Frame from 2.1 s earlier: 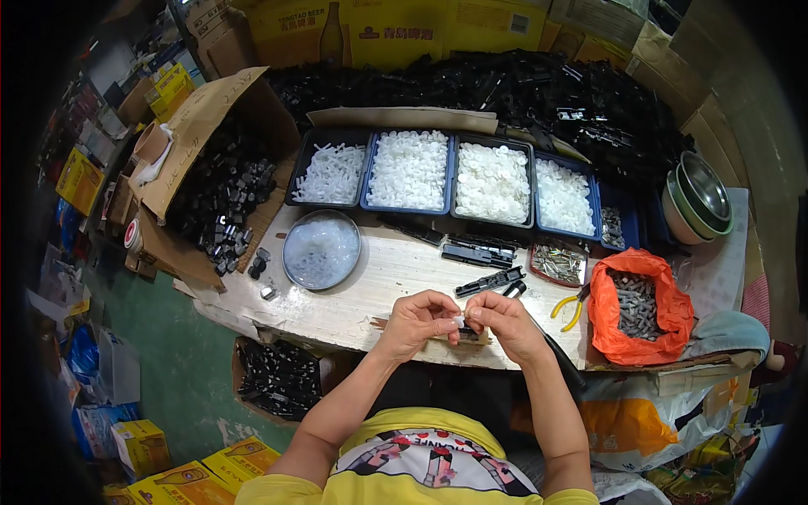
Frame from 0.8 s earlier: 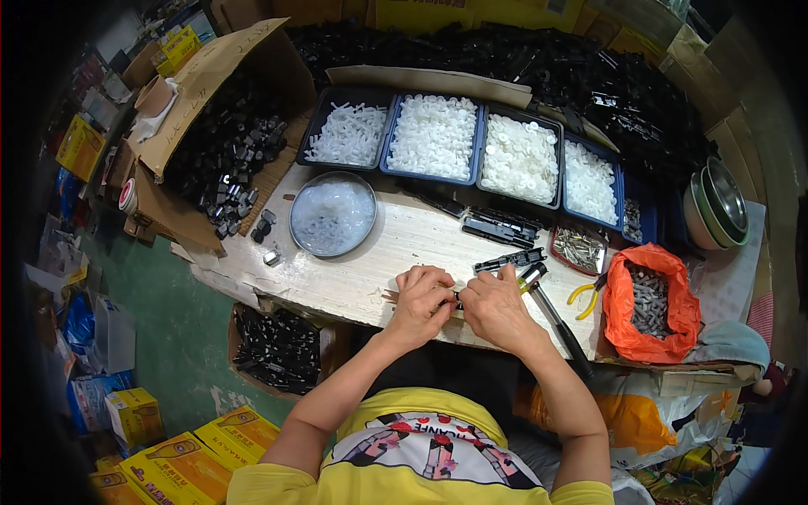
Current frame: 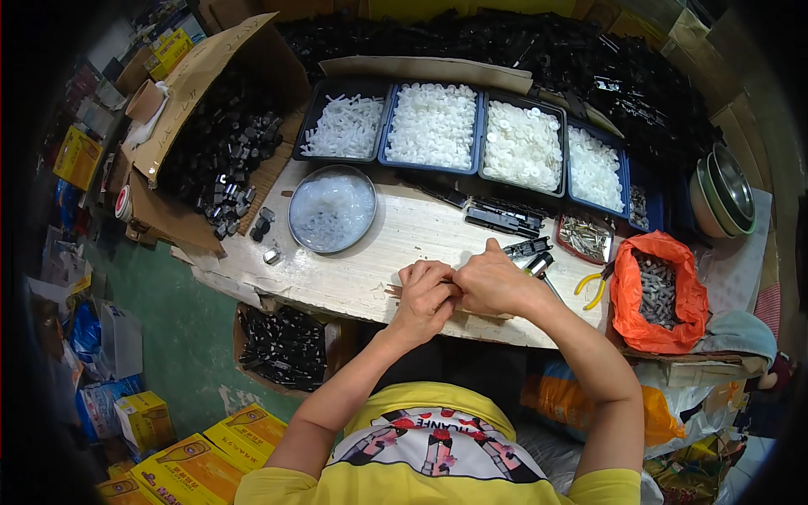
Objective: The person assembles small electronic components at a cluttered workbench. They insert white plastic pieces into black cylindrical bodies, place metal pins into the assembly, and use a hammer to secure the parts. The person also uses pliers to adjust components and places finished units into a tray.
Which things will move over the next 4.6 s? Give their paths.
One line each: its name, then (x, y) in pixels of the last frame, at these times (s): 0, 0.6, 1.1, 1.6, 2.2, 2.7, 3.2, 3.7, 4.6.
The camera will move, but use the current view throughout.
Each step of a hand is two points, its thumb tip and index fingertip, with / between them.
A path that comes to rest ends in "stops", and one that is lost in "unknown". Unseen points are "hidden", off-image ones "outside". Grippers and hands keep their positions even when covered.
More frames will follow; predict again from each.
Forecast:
grey plastic piston: hidden hidden hidden (659, 281) (659, 285) (665, 284) (650, 279) (493, 282) (489, 301)
white plastic rod: hidden hidden hidden hidden (330, 120) (313, 205) (324, 208) (439, 267) (470, 298)
left hand: (451, 301)/(456, 292) (462, 299)/(460, 287) (437, 263)/(437, 255) (335, 119)/(333, 119) (325, 119)/(331, 117) (315, 216)/(315, 211) (319, 212)/(320, 207) (427, 271)/(426, 261) (465, 303)/(469, 295)
right hand: (465, 299)/(473, 296) (615, 278)/(615, 274) (646, 287)/(655, 276) (656, 285)/(661, 287) (660, 287)/(663, 290) (663, 279)/(665, 280) (646, 282)/(650, 276) (501, 289)/(501, 275) (501, 302)/(498, 294)

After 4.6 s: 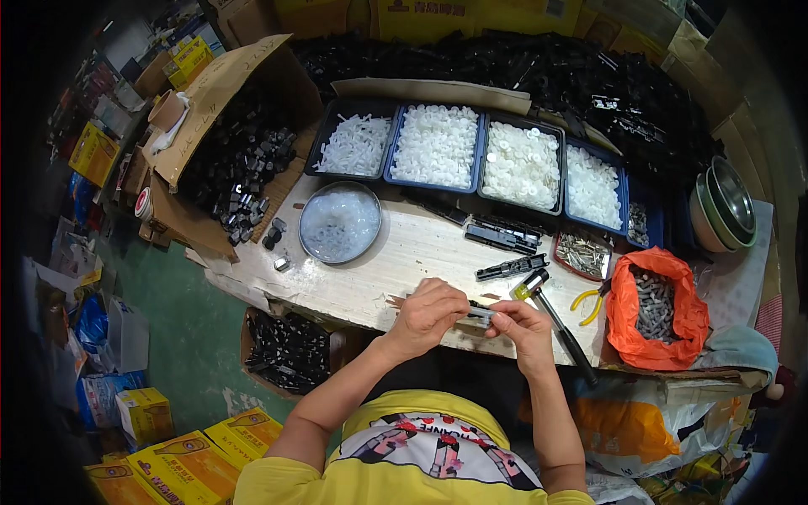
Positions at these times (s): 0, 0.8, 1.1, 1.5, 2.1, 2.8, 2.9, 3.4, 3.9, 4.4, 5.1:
bunch of black plastic shells: hidden hidden hidden hidden hidden hidden hidden hidden hidden (540, 55) (537, 139)
flat black plastic shell: (500, 239) (500, 239) (500, 239) (500, 239) (492, 236) stops
left hand: (461, 315)/(464, 307) (459, 313)/(461, 296) (458, 314)/(459, 309) (458, 313)/(458, 312) (457, 316)/(458, 314) (455, 315)/(458, 313) (455, 316)/(457, 313) (454, 321)/(458, 318) (448, 326)/(449, 319) (453, 328)/(454, 321) (455, 318)/(460, 314)
right hand: (496, 316)/(494, 308) (499, 315)/(502, 315) (498, 313)/(503, 314) (493, 311)/(504, 317) (505, 247)/(507, 242) (485, 263)/(489, 243) (494, 251)/(499, 234) (558, 114)/(559, 105) (531, 72)/(508, 63) (541, 56)/(529, 46) (538, 151)/(531, 122)

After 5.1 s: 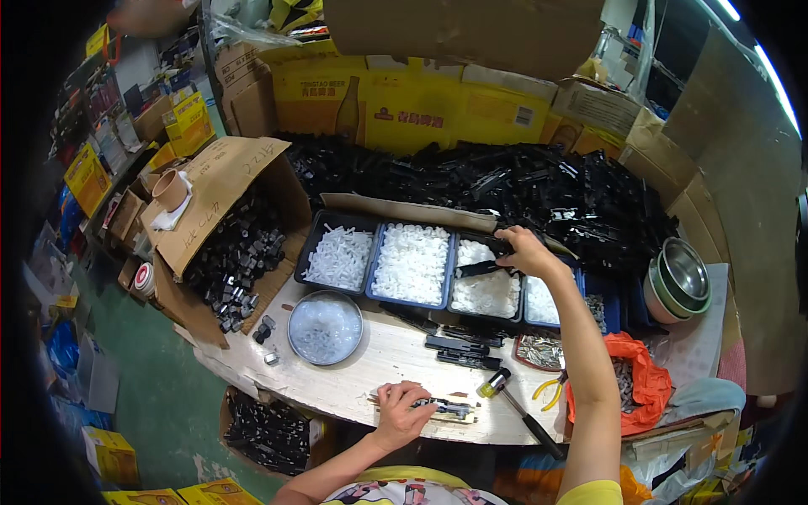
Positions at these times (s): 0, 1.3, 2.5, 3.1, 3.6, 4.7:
yellow-faced hammer: (523, 413) (523, 413) (515, 400) (508, 438) (505, 431) (472, 417)
black plastic housing: (441, 407) (432, 406) (447, 405) (444, 405) (438, 404) (414, 401)
black plastic cover half: (477, 268) (431, 402) (445, 401) (441, 401) (436, 400) (413, 398)
bunch of black plastic shells: (501, 249) (491, 279) stops
left hand: (429, 412)/(433, 408) (421, 405)/(424, 390) (409, 408)/(438, 404) (415, 412)/(440, 404) (408, 399)/(431, 376) (394, 416)/(385, 382)
right hand: (502, 262)/(496, 235) (441, 412)/(440, 393) (513, 400)/(516, 388) (477, 420)/(485, 417) (475, 412)/(479, 408) (436, 403)/(441, 394)

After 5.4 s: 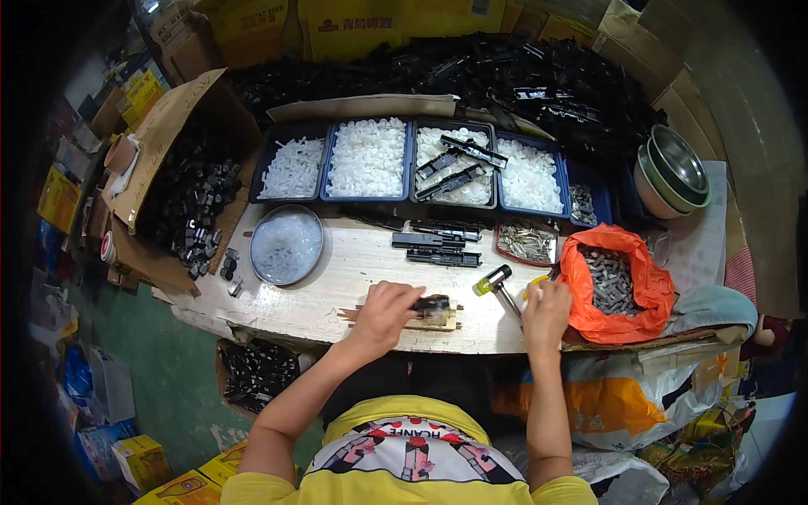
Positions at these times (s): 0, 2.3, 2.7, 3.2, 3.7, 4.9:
yellow-handled pliers: (543, 282) hidden (525, 285) (562, 268) (562, 279) (555, 294)
black plastic housing: (427, 306) (400, 362) hidden hidden hidden hidden
black plastic cover half: (427, 302) (401, 360) hidden hidden hidden hidden
left hand: (410, 313)/(418, 285) (374, 362)/(389, 366) (301, 398)/(295, 390) (295, 409)/(286, 394) (291, 397)/(287, 391) (253, 290)/(242, 280)
right hand: (531, 292)/(541, 285) (425, 376)/(431, 364) (519, 295)/(527, 293) (556, 285)/(565, 281) (554, 295)/(561, 289) (401, 228)/(398, 224)

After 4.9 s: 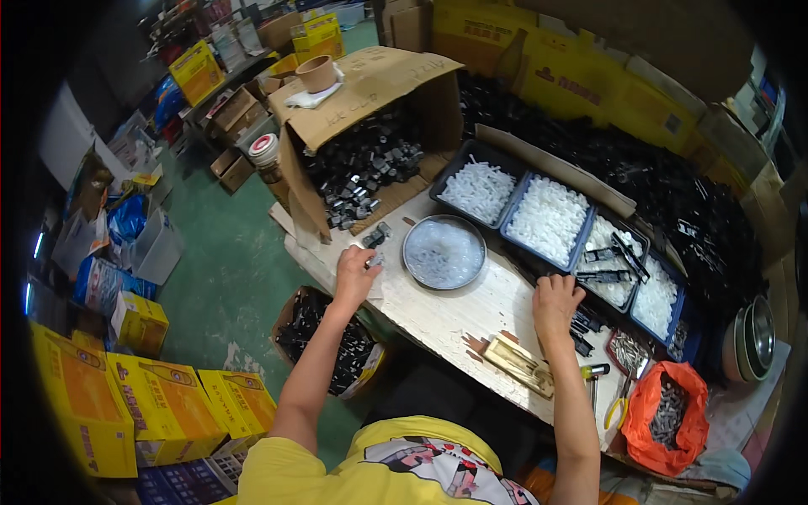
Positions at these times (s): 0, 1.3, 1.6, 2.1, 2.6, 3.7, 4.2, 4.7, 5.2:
black plastic housing: hidden (522, 357) (532, 362) (523, 358) (524, 360) (540, 367) stops
small silver-grey cap: (374, 260) (475, 335) (497, 342) (503, 345) stops
small white plastic gear: hidden hidden hidden hidden hidden hidden hidden (558, 210) (534, 291)
left hand: (378, 270)/(373, 255) (474, 345)/(479, 329) (494, 353)/(502, 338) (498, 354)/(509, 340) (498, 348)/(500, 342) (539, 221)/(535, 217) (547, 209)/(541, 208) (554, 214)/(557, 211) (530, 291)/(536, 285)
right hand: (542, 290)/(541, 285) (536, 347)/(521, 342) (555, 360)/(555, 349) (512, 374)/(524, 348) (519, 371)/(529, 351) (599, 392)/(605, 387) (624, 389)/(635, 382) (621, 378)/(633, 374) (623, 377)/(633, 369)

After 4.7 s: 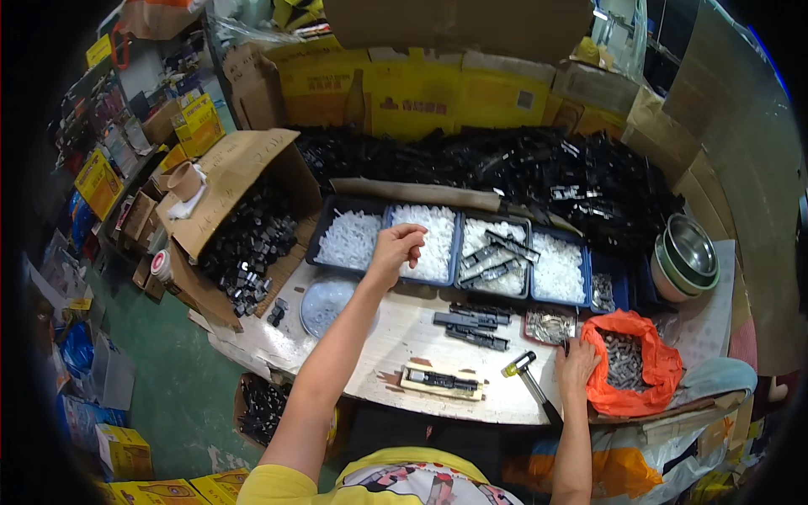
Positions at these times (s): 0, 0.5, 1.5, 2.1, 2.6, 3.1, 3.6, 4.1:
black plastic housing: (444, 380) (444, 380) (444, 380) (444, 380) (444, 380) (426, 377) (431, 378) (459, 381)
small white plastic gear: (423, 232) (421, 316) (433, 364) (442, 373) (440, 367) hidden hidden hidden
left hand: (420, 238)/(424, 233) (417, 317)/(422, 309) (432, 369)/(435, 358) (439, 378)/(442, 356) (434, 374)/(439, 362) (424, 373)/(427, 361) (430, 379)/(429, 370) (486, 285)/(487, 284)
right hand: (560, 351)/(570, 343) (559, 350)/(566, 340) (545, 328)/(542, 322) (452, 366)/(452, 360) (446, 371)/(449, 366) (442, 378)/(444, 376) (452, 375)/(450, 372) (547, 330)/(551, 323)

